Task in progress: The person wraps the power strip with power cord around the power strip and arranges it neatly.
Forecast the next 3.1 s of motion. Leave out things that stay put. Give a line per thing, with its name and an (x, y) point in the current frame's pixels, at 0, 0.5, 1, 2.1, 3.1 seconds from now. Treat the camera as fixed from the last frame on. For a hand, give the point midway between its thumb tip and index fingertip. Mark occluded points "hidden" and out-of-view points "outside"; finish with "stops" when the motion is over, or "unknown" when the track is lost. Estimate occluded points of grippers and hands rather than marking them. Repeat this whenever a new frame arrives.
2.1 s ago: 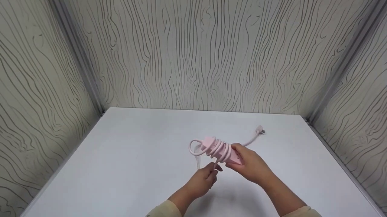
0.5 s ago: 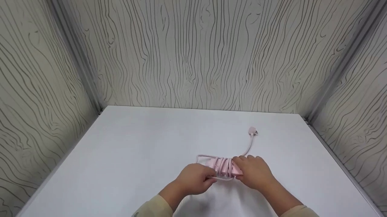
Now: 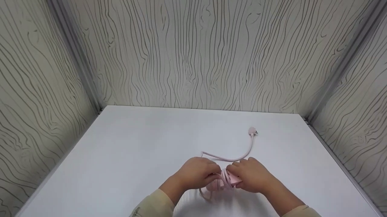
pink power strip with cord: (224, 181) (216, 187) (213, 183) (206, 154) (219, 140)
left hand: (224, 181) (221, 174) (216, 167) (216, 166) (203, 157)
right hand: (236, 185) (230, 191) (221, 189) (219, 161) (231, 151)

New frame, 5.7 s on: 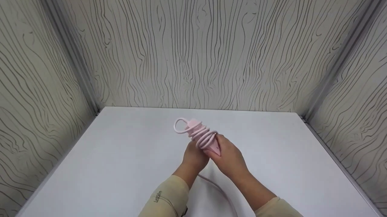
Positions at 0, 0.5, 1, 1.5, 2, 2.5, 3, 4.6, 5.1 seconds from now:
pink power strip with cord: (204, 137) (227, 123) (238, 128) (234, 139) (233, 146) (225, 155) (214, 171) (209, 142) (221, 129)
left hand: (213, 150) (214, 150) (215, 156) (216, 167) (214, 176) (218, 162) (223, 157) (219, 157) (218, 167)
right hand: (214, 148) (236, 137) (248, 141) (247, 149) (247, 155) (238, 162) (231, 175) (222, 152) (234, 142)

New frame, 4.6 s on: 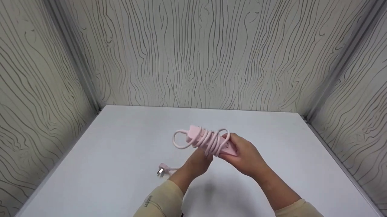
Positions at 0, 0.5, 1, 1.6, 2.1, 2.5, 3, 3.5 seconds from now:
pink power strip with cord: (211, 142) (223, 129) (227, 131) (225, 138) (222, 153) (219, 168) (214, 176) (214, 176)
left hand: (220, 157) (220, 166) (217, 170) (212, 166) (218, 163) (221, 168) (223, 167) (219, 163)
right hand: (224, 151) (236, 142) (241, 143) (239, 151) (234, 161) (230, 172) (228, 179) (229, 179)

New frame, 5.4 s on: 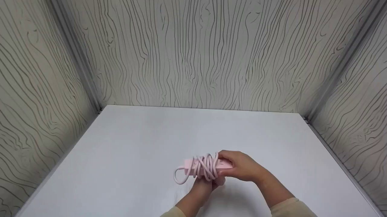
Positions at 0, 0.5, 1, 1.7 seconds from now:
pink power strip with cord: (207, 166) (209, 167) (211, 174) (207, 187)
right hand: (222, 173) (221, 173) (222, 180) (220, 188)

